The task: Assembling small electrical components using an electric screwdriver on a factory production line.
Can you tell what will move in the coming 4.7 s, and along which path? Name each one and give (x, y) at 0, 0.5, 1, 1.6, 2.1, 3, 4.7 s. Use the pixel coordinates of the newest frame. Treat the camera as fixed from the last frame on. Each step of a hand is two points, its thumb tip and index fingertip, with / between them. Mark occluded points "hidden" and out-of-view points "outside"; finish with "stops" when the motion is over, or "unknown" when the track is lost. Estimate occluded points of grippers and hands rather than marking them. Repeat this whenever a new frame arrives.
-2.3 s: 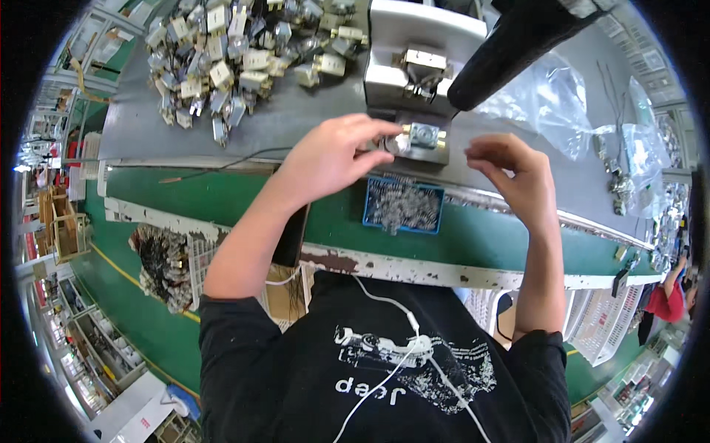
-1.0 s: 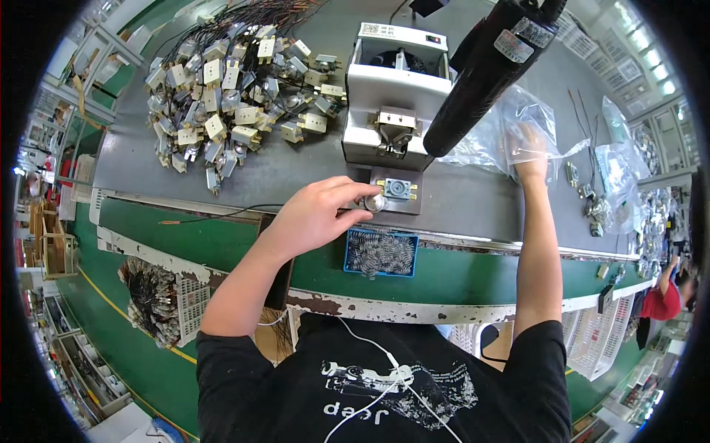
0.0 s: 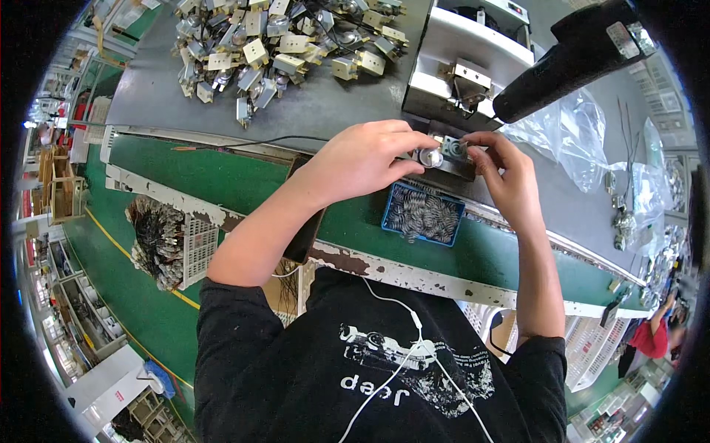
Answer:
black electric screwdriver: (571, 61) (571, 61) (571, 61) (571, 61) (597, 91) (580, 112) (558, 113)
metal thermostat with capillary wire: (442, 153) (442, 155) (446, 160) (446, 157) (458, 144) (456, 151) (458, 153)
left hand: (418, 170)/(435, 144) (419, 171)/(434, 146) (427, 175)/(444, 149) (421, 177)/(439, 150) (445, 149)/(456, 128) (447, 162)/(451, 143) (449, 161)/(444, 144)
right hand: (472, 156)/(471, 145) (467, 154)/(465, 144) (454, 181)/(456, 136) (586, 109)/(641, 94) (649, 116)/(600, 13) (565, 71)/(621, 34) (539, 71)/(616, 51)

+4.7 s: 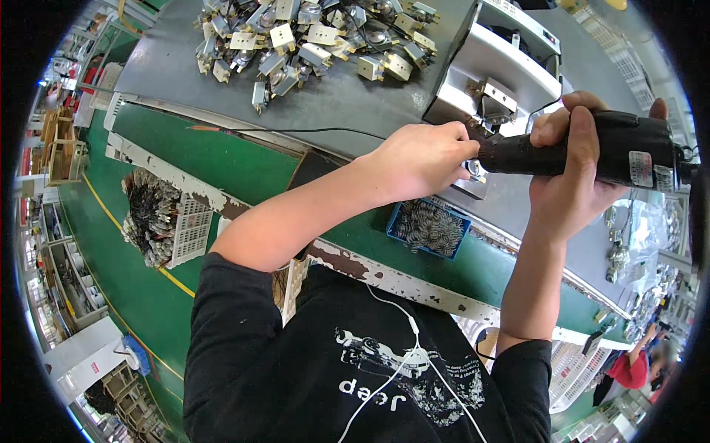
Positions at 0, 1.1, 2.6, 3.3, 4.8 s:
black electric screwdriver: (582, 150) (577, 155) (561, 106) (558, 118) (591, 72)
right hand: (575, 108)/(644, 99) (568, 117)/(643, 108) (506, 85)/(577, 32) (503, 89)/(591, 41) (555, 34)/(582, 28)

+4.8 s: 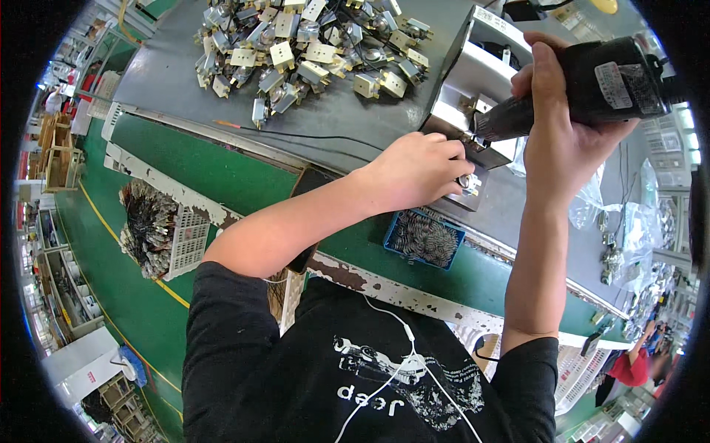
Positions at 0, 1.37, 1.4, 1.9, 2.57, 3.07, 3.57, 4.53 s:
black electric screwdriver: (577, 89) (572, 151) (572, 151) (565, 144) (580, 149) (590, 152) (596, 108) (596, 108)
metal thermostat with capillary wire: (393, 83) (393, 83) (393, 83) (393, 83) (393, 83) (393, 83) (403, 78) (515, 317)
left hand: (456, 191)/(464, 173) (455, 190)/(466, 171) (455, 190)/(466, 171) (455, 189)/(466, 172) (208, 154)/(198, 136) (186, 210)/(173, 204) (397, 96)/(395, 73) (403, 208)/(460, 188)
right hand: (544, 54)/(570, 46) (539, 125)/(604, 94) (538, 125)/(603, 93) (527, 120)/(598, 75) unknown

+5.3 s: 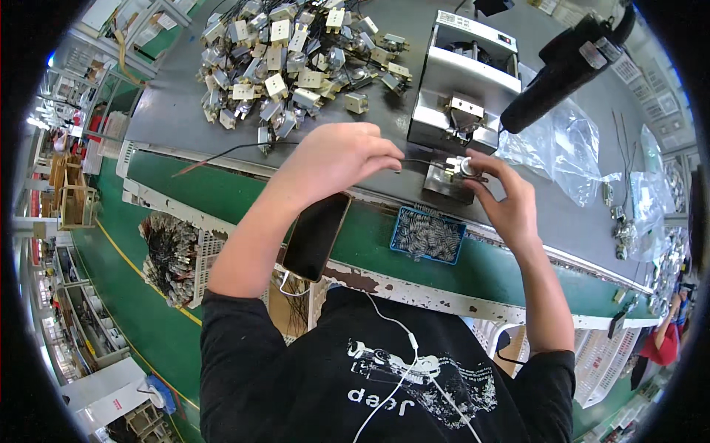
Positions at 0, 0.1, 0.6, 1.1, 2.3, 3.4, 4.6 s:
black electric screwdriver: (558, 75) (558, 75) (558, 75) (558, 75) (557, 139) (543, 129) (571, 154)
metal thermostat with capillary wire: (463, 168) (457, 169) (447, 175) (456, 179) (456, 180) (458, 181) (455, 175)
left hand: (386, 168)/(391, 156) (399, 169)/(399, 159) (409, 175)/(410, 169) (438, 186)/(449, 171) (450, 190)/(453, 175) (448, 190)/(456, 176) (445, 181)/(451, 161)
right hand: (470, 187)/(472, 161) (464, 183)/(469, 168) (460, 189)/(460, 173) (470, 188)/(471, 170) (540, 118)/(557, 79) (502, 122)/(555, 56) (554, 118)/(561, 73)

